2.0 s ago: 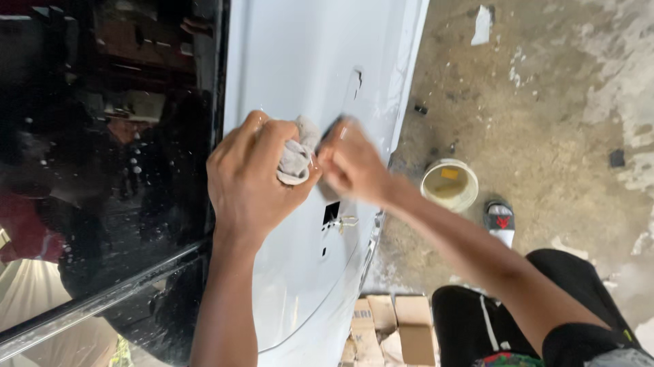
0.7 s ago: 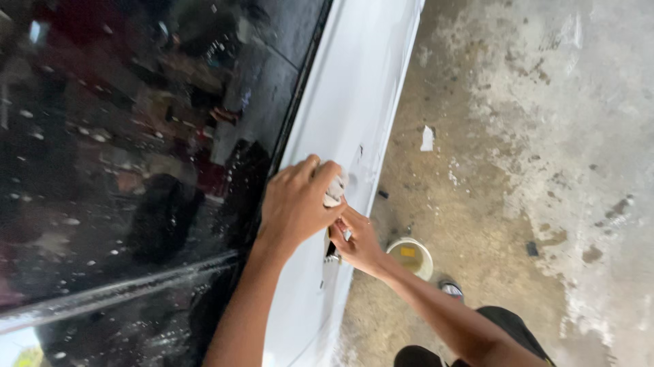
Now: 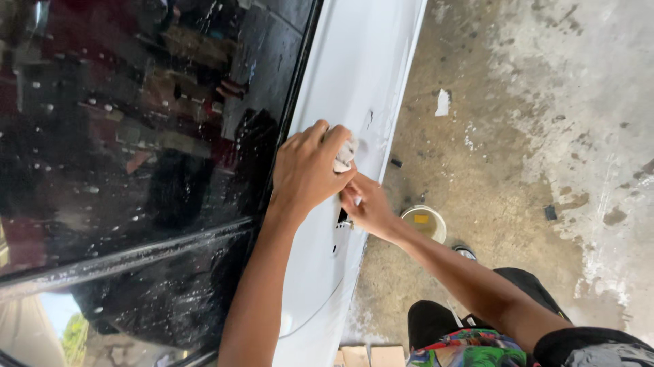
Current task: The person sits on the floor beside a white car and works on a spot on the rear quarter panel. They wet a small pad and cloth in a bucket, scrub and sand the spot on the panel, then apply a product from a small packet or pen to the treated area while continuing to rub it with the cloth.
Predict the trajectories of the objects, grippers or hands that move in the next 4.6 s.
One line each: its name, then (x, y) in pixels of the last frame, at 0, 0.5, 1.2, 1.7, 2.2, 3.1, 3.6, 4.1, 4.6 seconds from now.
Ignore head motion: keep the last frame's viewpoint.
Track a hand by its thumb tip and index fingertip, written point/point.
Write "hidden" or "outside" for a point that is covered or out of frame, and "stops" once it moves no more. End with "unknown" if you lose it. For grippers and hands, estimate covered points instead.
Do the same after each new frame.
white cloth rag: (344, 155) (346, 154) (335, 154) (333, 149) (291, 148) hidden hidden hidden hidden
black sandpaper with yellow backing: (365, 147) (362, 149) (354, 180) (374, 180) (508, 170) outside (495, 179) (438, 207) (414, 208)
left hand: (352, 166)/(343, 140) (353, 160)/(343, 138) (343, 158)/(336, 139) (341, 151)/(334, 135) (306, 146)/(292, 128) unknown
right hand: (349, 184)/(342, 170) (356, 171)/(355, 165) (345, 191)/(356, 184) (356, 184)/(363, 188) (499, 166)/(509, 173) outside (501, 187)/(505, 183) (445, 217)/(446, 209) (418, 217)/(407, 204)

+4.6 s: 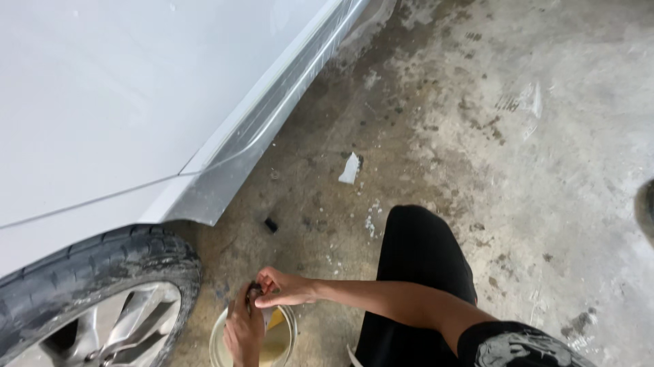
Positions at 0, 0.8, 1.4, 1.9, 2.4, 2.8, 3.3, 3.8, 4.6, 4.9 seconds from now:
white cloth rag: hidden hidden hidden (266, 329) (257, 304) (264, 299) (215, 357) (214, 327) (222, 326) (225, 325)
black sandpaper with yellow backing: (254, 293) (250, 305) (248, 313) (232, 307) (218, 283) (229, 284) (240, 296) hidden hidden (250, 315)
left hand: (255, 288)/(249, 277) (246, 306)/(246, 310) (241, 317)/(246, 325) (220, 303)/(227, 308) (199, 281)/(220, 270) (211, 285)/(230, 276) (227, 296)/(231, 300) (245, 303)/(234, 313) (252, 310)/(231, 288) (238, 316)/(220, 299)
right hand: (249, 307)/(249, 283) (267, 353)/(261, 327) (246, 344)/(237, 315) (237, 339)/(226, 316) (230, 276)/(217, 269) (242, 303)/(224, 264) (241, 318)/(229, 287) (254, 320)/(251, 311) (251, 344)/(246, 337) (250, 313)/(238, 308)

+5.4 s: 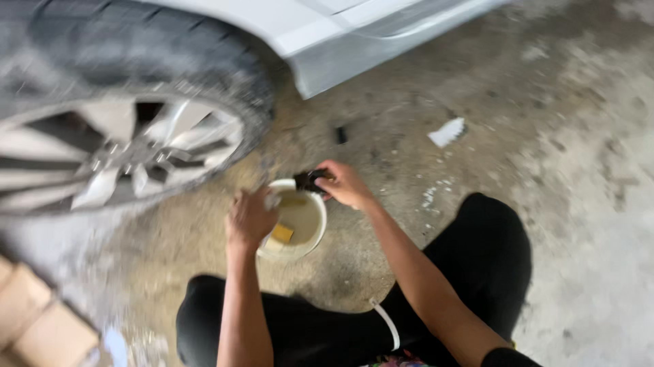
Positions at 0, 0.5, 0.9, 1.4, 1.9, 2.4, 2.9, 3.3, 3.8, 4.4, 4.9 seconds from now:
white cloth rag: (271, 202) (264, 198) (222, 232) (244, 199) (277, 205) (329, 223) (336, 225) (336, 221) (337, 215) (340, 213) (328, 208)
black sandpaper with yellow backing: (311, 181) (286, 195) (280, 197) (263, 191) (269, 205) (274, 218) stops
black sandpaper with yellow backing: hidden hidden hidden hidden (324, 189) (362, 180) (363, 186) (354, 164) (360, 171) (347, 170) (350, 173)
left hand: (280, 205)/(270, 178) (279, 197)/(271, 180) (269, 197)/(270, 181) (247, 189)/(250, 173) (295, 202)/(283, 187) (347, 203)/(349, 193) (358, 197)/(359, 178) (348, 184)/(345, 167) (353, 184)/(351, 167) (349, 184)/(351, 175) (334, 178)/(325, 162)
right hand: (306, 178)/(304, 168) (283, 185)/(281, 182) (273, 184)/(272, 180) (263, 211)/(262, 184) (324, 204)/(311, 186) (353, 202)/(346, 190) (362, 195)/(350, 181) (353, 170)/(350, 158) (356, 171)/(348, 154) (345, 173)/(339, 156) (350, 159)/(345, 152)

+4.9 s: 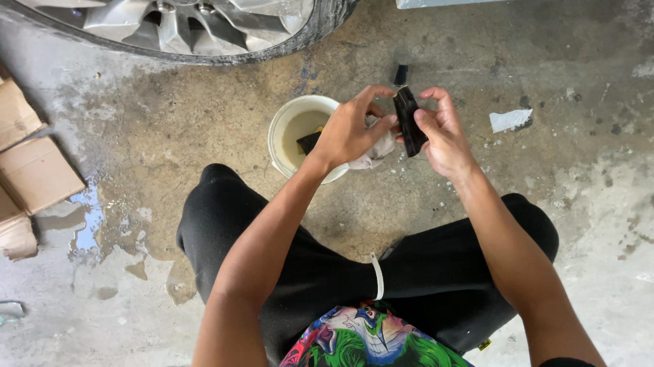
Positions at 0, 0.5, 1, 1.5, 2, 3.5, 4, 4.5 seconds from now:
white cloth rag: (375, 150) (325, 150) (300, 153) (325, 160) stops
black sandpaper with yellow backing: (309, 142) (319, 138) (328, 135) (336, 132) (336, 131) hidden hidden hidden
black sandpaper with yellow backing: (410, 120) (420, 122) (436, 135) (435, 120) (379, 128) (415, 117) (405, 114) (401, 113)
left hand: (391, 119)/(388, 96) (342, 114)/(342, 122) (331, 143)/(327, 129) (348, 136)/(342, 122) (356, 109)/(336, 110) (340, 122)/(329, 115) (389, 115)/(389, 106) (400, 116)/(399, 101)
right hand: (417, 105)/(414, 94) (422, 102)/(417, 101) (439, 117)/(435, 113) (442, 103)/(437, 93) (374, 121)/(374, 102) (432, 112)/(418, 96) (424, 119)/(417, 106) (425, 107)/(414, 99)

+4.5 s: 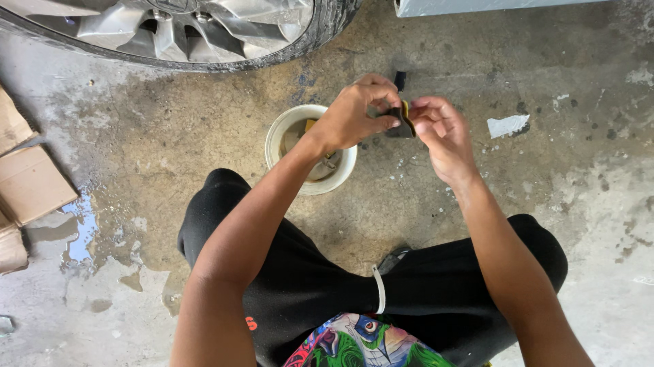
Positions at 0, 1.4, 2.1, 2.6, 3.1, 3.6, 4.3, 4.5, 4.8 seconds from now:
black sandpaper with yellow backing: (401, 120) (406, 128) (408, 120) (408, 123) (404, 126) (406, 128) (417, 120) stops
left hand: (400, 124)/(398, 109) (404, 120)/(402, 100) (405, 111)/(408, 98) (407, 110)/(413, 97) (403, 112)/(409, 100) (405, 115)/(400, 102) (413, 124)/(417, 97) (415, 127)/(418, 105) (414, 123)/(417, 102)
right hand: (425, 114)/(413, 106) (425, 116)/(416, 110) (425, 108)/(419, 100) (424, 108)/(414, 102) (419, 111)/(411, 107) (427, 113)/(420, 110) (432, 114)/(428, 105) stops

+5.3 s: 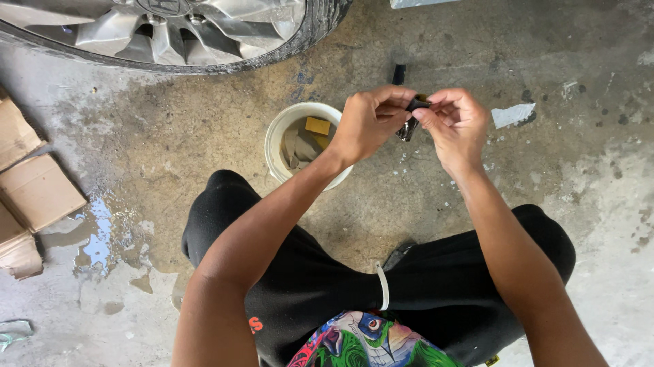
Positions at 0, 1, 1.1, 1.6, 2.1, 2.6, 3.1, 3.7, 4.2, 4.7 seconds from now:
black sandpaper with yellow backing: (413, 116) (406, 130) (405, 131) (405, 129) (410, 121) (421, 110) (416, 104) (417, 111) (413, 111) (413, 115)
left hand: (407, 115)/(414, 92) (407, 123)/(411, 111) (409, 119)/(410, 112) (409, 108)/(406, 107) (417, 119)/(414, 114) (414, 124)/(410, 133) (403, 140)/(394, 125) (411, 105)/(407, 91) (406, 105)/(400, 100) (407, 105)/(404, 95)
right hand: (414, 111)/(429, 99) (411, 119)/(417, 109) (411, 118)/(417, 110) (413, 110)/(417, 104) (423, 104)/(431, 100) (436, 96)/(444, 94) (417, 105)/(426, 89) (429, 102)/(419, 96) (422, 103)/(417, 95) (421, 102)/(414, 98)

